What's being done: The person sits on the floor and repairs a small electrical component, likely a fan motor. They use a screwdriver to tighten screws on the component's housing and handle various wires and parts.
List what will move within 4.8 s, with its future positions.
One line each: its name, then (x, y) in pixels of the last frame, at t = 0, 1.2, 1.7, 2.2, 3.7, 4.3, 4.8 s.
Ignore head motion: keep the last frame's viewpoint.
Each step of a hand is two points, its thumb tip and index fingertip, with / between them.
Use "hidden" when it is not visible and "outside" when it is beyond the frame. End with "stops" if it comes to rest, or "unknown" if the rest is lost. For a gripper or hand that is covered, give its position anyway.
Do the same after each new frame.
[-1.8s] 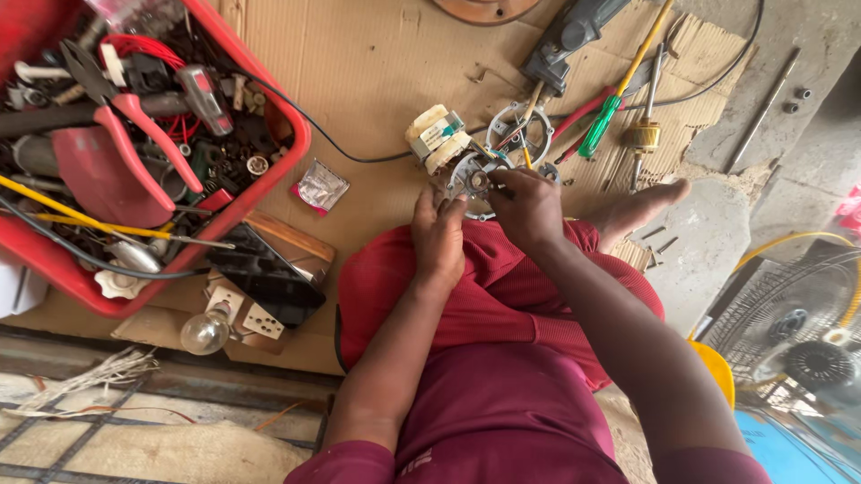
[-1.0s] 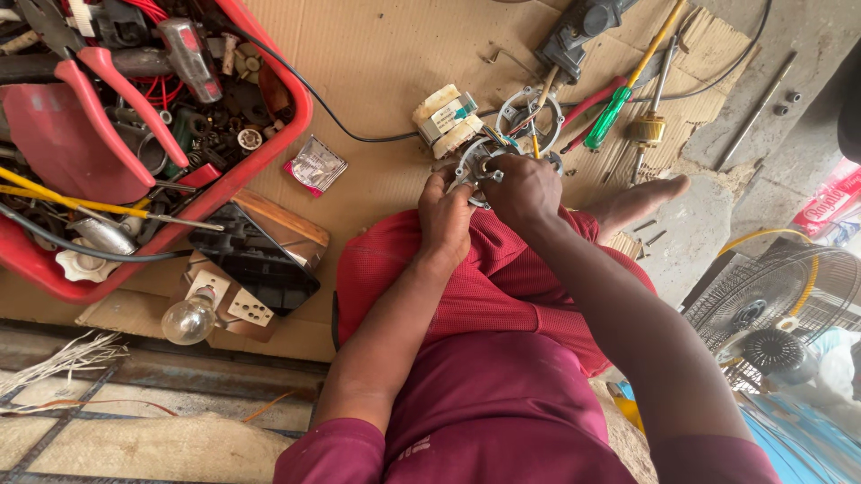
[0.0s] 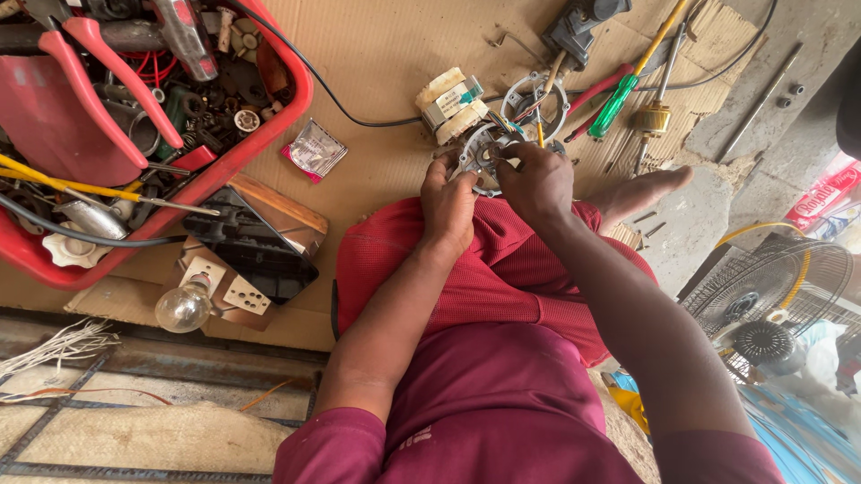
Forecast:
left hand: (473, 172)/(465, 147) (472, 174)/(462, 144) (476, 175)/(465, 146) (476, 177)/(471, 146) (459, 141)/(467, 135) stops
right hand: (499, 162)/(504, 149) (529, 176)/(519, 157) (500, 168)/(497, 151) (494, 153)/(493, 144) (537, 168)/(551, 149) (485, 166)/(497, 148) (491, 165)/(499, 145)

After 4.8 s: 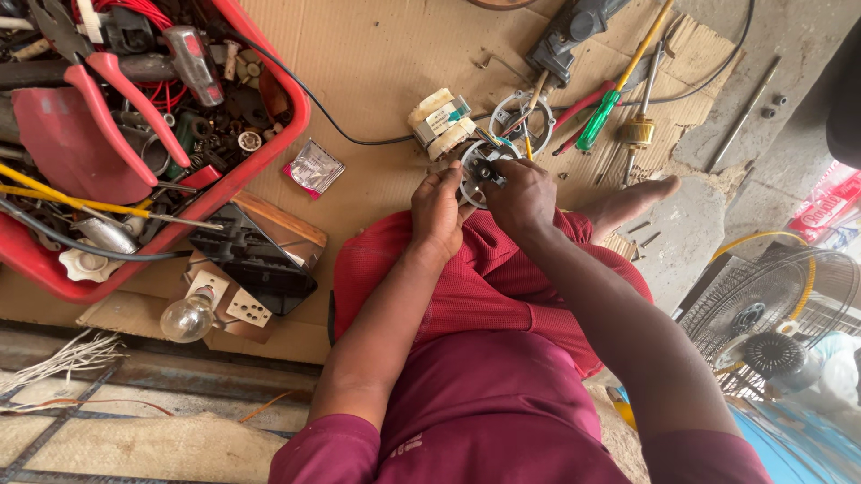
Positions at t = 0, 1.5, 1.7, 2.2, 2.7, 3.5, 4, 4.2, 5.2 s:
left hand: (455, 165)/(461, 166) (453, 160)/(457, 153) (455, 163)/(458, 155) (463, 164)/(462, 156) (463, 164)/(468, 157) (468, 164)/(478, 161) stops
right hand: (486, 183)/(494, 165) (617, 186)/(613, 171) (611, 193)/(606, 177) (576, 189)/(569, 176) (510, 191)/(507, 177) stops

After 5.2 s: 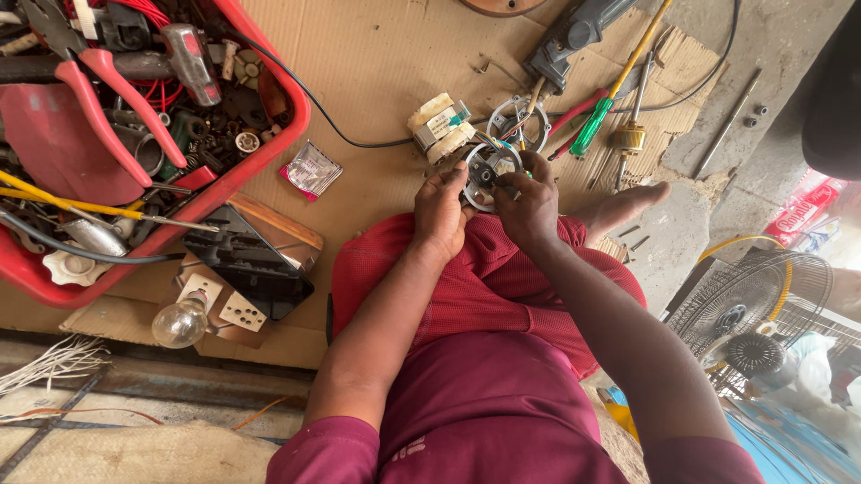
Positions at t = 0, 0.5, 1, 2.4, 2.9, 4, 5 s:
round silver motor end housing: (490, 176) (483, 162) (484, 130) (485, 117) (483, 120) (474, 99) (470, 150)
screwdriver with green handle and yellow shaft: hidden hidden hidden hidden hidden (540, 103) (530, 174)
left hand: (462, 161)/(472, 163) (458, 151)/(466, 136) (455, 118)/(463, 113) (453, 103)/(457, 96) (451, 107)/(457, 99) (440, 67)/(459, 68) (443, 122)/(466, 120)
right hand: (501, 190)/(501, 178) (490, 181)/(492, 175) (498, 148)/(502, 142) (496, 140)/(500, 131) (497, 135)/(502, 131) (526, 117)/(539, 102) (539, 185)/(537, 168)

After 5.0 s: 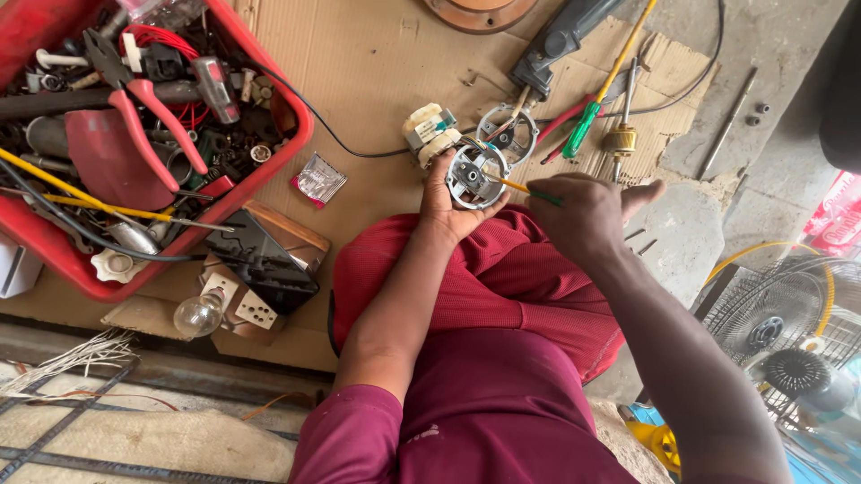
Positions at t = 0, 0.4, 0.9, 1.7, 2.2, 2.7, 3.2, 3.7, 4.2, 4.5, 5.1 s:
screwdriver with green handle and yellow shaft: (526, 190) (521, 172) (504, 170) hidden hidden (487, 163) (489, 168) (499, 168) (488, 166) (485, 174) (494, 169)
left hand: (449, 151)/(472, 149) (462, 147)/(487, 146) (465, 149)/(487, 149) (461, 153)/(484, 153) (460, 152)/(484, 153) (459, 151)/(485, 152) (462, 150)/(488, 154) (463, 144)/(486, 149) (461, 150)/(486, 153) stops
right hand: (536, 201)/(534, 185) (530, 180)/(521, 168) (521, 175)/(532, 191) (517, 168)/(517, 177) (513, 160)/(501, 169) (506, 157)/(501, 161) (500, 177)/(509, 179) (525, 179)/(525, 178) (513, 168)/(515, 177) (506, 183)/(503, 187) (507, 183)/(512, 187)

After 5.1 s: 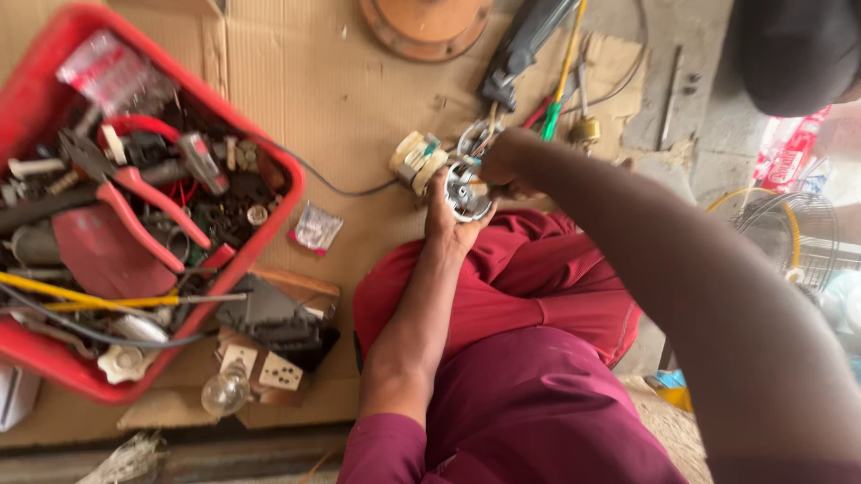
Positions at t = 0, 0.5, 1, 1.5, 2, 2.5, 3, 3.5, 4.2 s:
round silver motor end housing: (468, 191) (462, 199) (462, 196) (471, 178) (459, 193) (454, 183) (443, 195) stops
screwdriver with green handle and yellow shaft: (478, 181) (472, 185) (472, 183) (473, 181) (473, 179) (492, 192) (510, 204) (507, 210) (484, 206)
left hand: (441, 172)/(460, 169) (437, 177)/(456, 174) (438, 171)/(458, 167) (443, 158)/(461, 156) (434, 166)/(455, 162) (434, 162)/(462, 154) (412, 174)/(434, 170) (416, 178)/(436, 177) (421, 180)/(436, 179)
right hand: (492, 191)/(498, 194) (494, 185)/(497, 185) (492, 182)/(484, 178) (501, 176)/(510, 180) (487, 182)/(491, 176) (487, 193)/(493, 191) (522, 213)/(518, 199) (515, 218)/(510, 203) (499, 209)/(503, 214)

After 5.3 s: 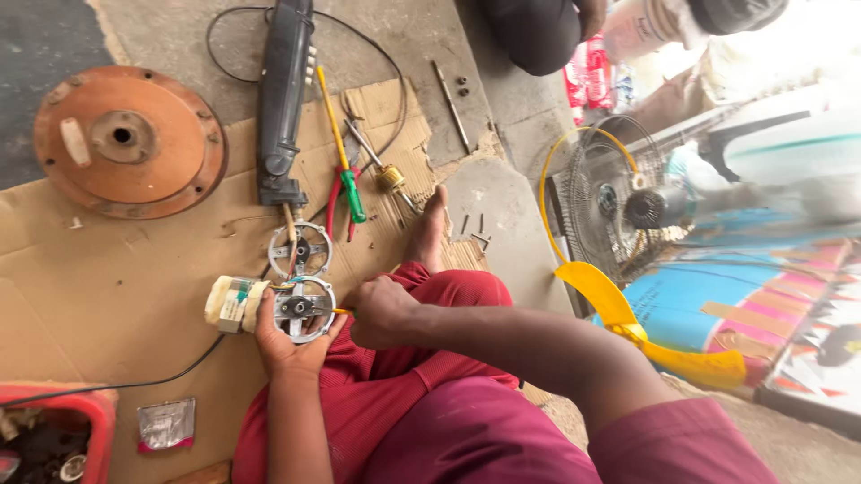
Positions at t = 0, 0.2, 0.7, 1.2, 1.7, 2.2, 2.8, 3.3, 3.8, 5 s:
round silver motor end housing: (303, 308) (307, 313) (309, 314) (316, 325) (309, 307) (306, 302) (308, 310) (306, 308) (312, 311) (298, 304)
screwdriver with green handle and yellow shaft: (343, 311) (349, 313) (361, 318) (363, 330) (359, 313) (356, 303) (352, 314) (354, 312) (346, 320) (353, 306)
left hand: (262, 294)/(286, 280) (267, 298)/(292, 279) (271, 314)/(277, 306) (278, 311)/(274, 304) (274, 305)/(266, 300) (275, 310)/(272, 300) (276, 312)/(274, 303) (274, 310)/(274, 303) (267, 310)/(277, 299) (260, 316)/(266, 299)
right hand: (363, 321)/(345, 315) (368, 330)/(344, 313) (365, 317)/(354, 312) (357, 315)/(353, 311) (361, 310)/(355, 306) (358, 312)/(353, 307) (357, 314)/(356, 311) (358, 314)/(358, 312) (363, 320)/(360, 317) (355, 305)/(354, 307)

